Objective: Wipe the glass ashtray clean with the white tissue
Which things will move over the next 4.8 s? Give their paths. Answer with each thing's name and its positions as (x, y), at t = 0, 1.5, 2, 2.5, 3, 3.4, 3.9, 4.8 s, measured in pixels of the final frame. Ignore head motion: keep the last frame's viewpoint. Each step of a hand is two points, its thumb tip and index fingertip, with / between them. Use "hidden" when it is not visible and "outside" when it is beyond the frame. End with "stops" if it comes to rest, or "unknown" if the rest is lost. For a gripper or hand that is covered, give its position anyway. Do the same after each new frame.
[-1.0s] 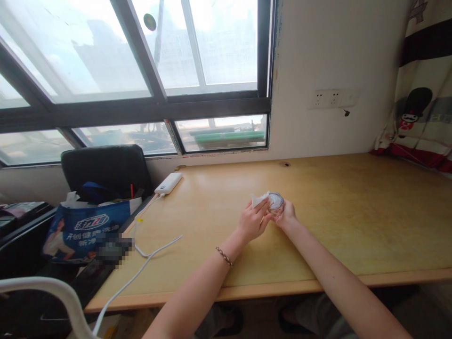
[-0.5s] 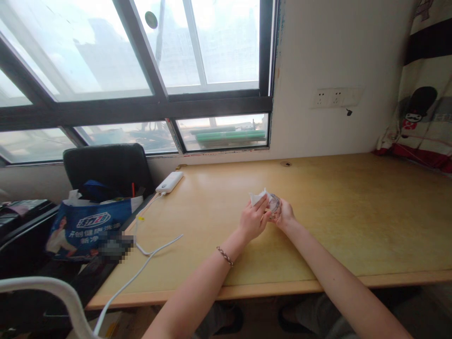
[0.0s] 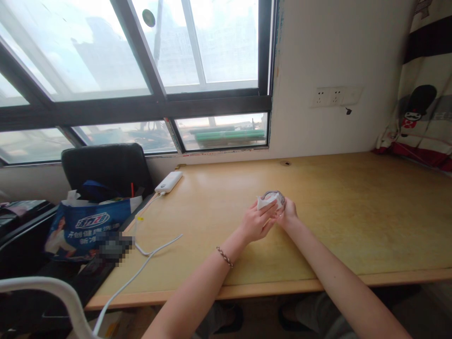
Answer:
glass ashtray: (274, 202) (256, 198) (277, 183) (309, 176) stops
white tissue: (268, 202) (253, 203) (261, 201) (259, 201) (260, 202) (266, 210) (261, 212) (269, 204)
left hand: (274, 221)/(280, 207) (246, 196)/(256, 195) (260, 201)/(262, 197) (256, 199)/(257, 195) (256, 200)/(260, 198) (265, 206)/(269, 200) (255, 201)/(256, 203) (263, 205)/(264, 203)
right hand: (278, 198)/(271, 196) (260, 207)/(257, 200) (277, 192)/(276, 189) (312, 180)/(311, 179) (306, 177)/(305, 173) (268, 203)/(267, 205) (272, 208)/(273, 188) (278, 197)/(276, 201)

